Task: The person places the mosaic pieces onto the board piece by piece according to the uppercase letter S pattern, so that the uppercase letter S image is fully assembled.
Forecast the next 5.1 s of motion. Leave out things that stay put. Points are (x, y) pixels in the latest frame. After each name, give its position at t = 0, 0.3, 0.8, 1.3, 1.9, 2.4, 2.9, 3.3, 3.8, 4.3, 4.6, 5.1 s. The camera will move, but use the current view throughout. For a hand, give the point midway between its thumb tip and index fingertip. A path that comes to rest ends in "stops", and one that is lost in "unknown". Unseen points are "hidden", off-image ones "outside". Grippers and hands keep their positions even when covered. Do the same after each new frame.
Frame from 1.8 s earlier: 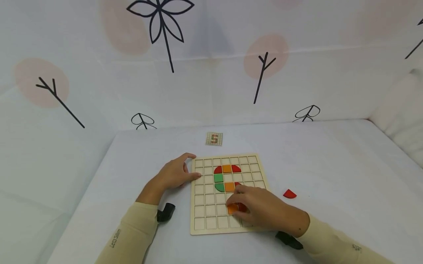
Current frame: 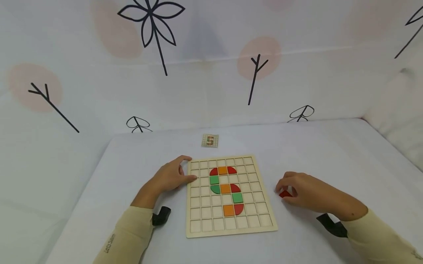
red quarter-circle tile: (285, 194) (285, 194) (283, 194) (277, 195) (248, 187) (220, 189) (214, 191) (211, 199) (212, 207) (214, 210) stops
right hand: (285, 200) (289, 199) (289, 197) (283, 197) (252, 192) (225, 193) (218, 194) (216, 200) (217, 208) (217, 211) (218, 213) (219, 214)

